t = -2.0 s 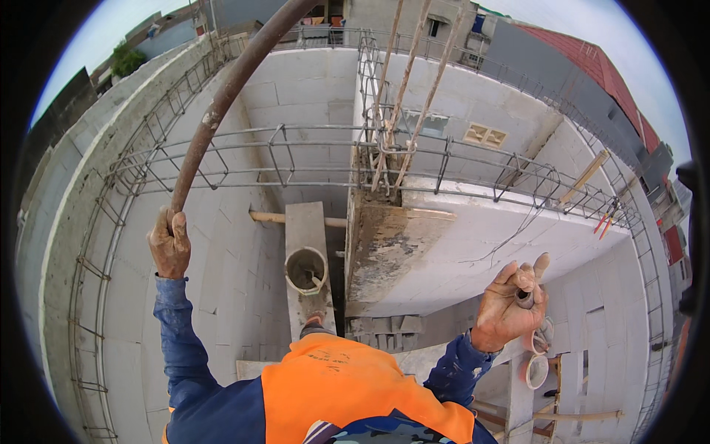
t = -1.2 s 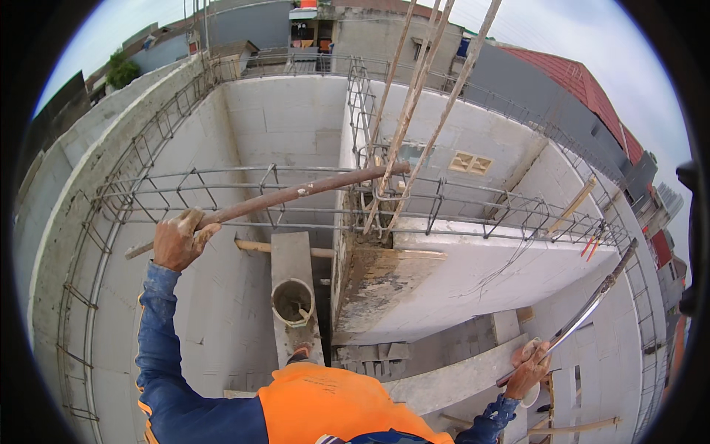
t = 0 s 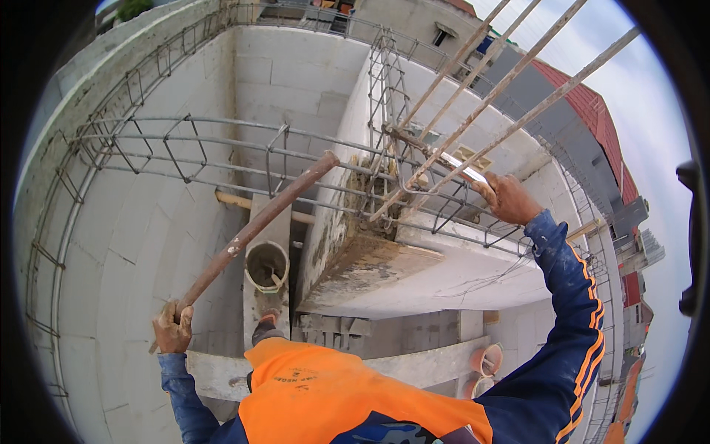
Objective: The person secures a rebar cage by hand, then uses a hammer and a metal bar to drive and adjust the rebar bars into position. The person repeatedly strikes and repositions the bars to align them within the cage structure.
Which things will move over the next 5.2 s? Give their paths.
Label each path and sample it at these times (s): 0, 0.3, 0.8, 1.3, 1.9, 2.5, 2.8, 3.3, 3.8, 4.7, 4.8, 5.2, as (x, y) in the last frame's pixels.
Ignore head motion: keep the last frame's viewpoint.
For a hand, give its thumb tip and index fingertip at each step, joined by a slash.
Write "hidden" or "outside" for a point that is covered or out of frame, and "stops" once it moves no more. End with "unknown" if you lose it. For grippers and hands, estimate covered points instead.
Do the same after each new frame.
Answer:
rusty brown metal pipe: (248, 231) (255, 229) (335, 268) (400, 341) (405, 307) (408, 357) (377, 377) (400, 407) (407, 390) (419, 373) stops
shiny steel rebar bending bar: (453, 162) (452, 162) (487, 222) (454, 261) (456, 293) (467, 418) (429, 436) (421, 419) (435, 392) (428, 375) (428, 377) (416, 375)
left hand: (191, 307)/(180, 309) (192, 308)/(180, 308) (214, 315)/(196, 307) (275, 328)/(249, 309) (275, 315)/(251, 307) (321, 339)/(311, 332) (328, 355)/(319, 355) (344, 395)/(325, 387) (317, 378)/(315, 368) (271, 363)/(280, 349) stops
right hand: (476, 186)/(488, 185) (476, 187)/(488, 190) (487, 265)/(484, 278) (451, 286)/(441, 301) (423, 315)/(418, 327) (364, 393)/(363, 399) (338, 402)/(337, 403) (333, 392)/(331, 388) (363, 383)/(360, 383) (390, 388)/(394, 394) (390, 389)/(397, 395) (376, 388)/(384, 392)

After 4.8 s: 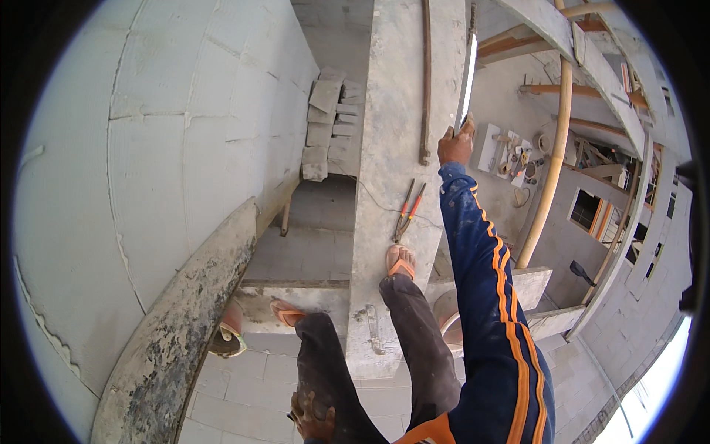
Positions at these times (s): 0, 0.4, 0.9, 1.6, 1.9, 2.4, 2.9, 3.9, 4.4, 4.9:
shiny steel rebar bending bar: (468, 75) (439, 98) (455, 127) (455, 127) (455, 127) (455, 127) (455, 127) (455, 127) hidden hidden
thin dark tie wire: (394, 211) (394, 211) (393, 212) (438, 220) (489, 231) hidden hidden hidden hidden hidden
left hand: (334, 412)/(314, 395) (332, 412)/(312, 395) (329, 412)/(312, 395) (324, 410)/(308, 394) (319, 407)/(304, 392) outside unknown
right hand: (446, 130)/(465, 119) (432, 146)/(445, 129) (381, 212)/(385, 204) (408, 227)/(411, 224) (479, 215)/(484, 216) outside unknown

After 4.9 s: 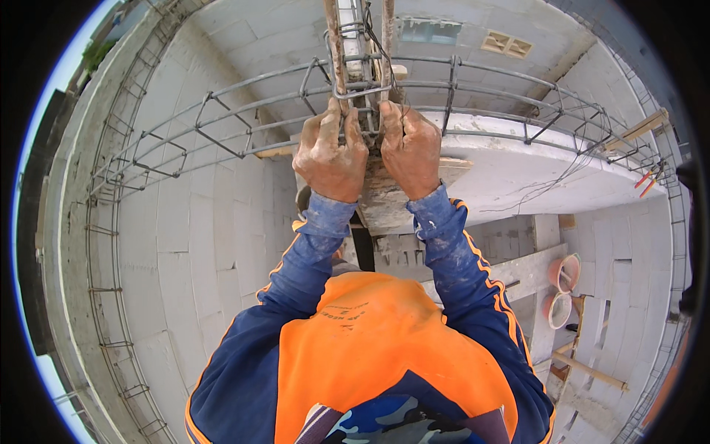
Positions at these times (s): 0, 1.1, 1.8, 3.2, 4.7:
thin dark tie wire: (378, 48) (425, 50) (427, 127) (428, 138) hidden
left hand: (350, 116)/(336, 103) (382, 116)/(365, 95) (389, 111)/(367, 96) (372, 93)/(338, 65) (311, 45)/(298, 34)
right hand: (384, 109)/(387, 107) (387, 109)/(395, 108) (440, 173)/(453, 179) (436, 184)/(428, 186) (361, 97)/(392, 77)

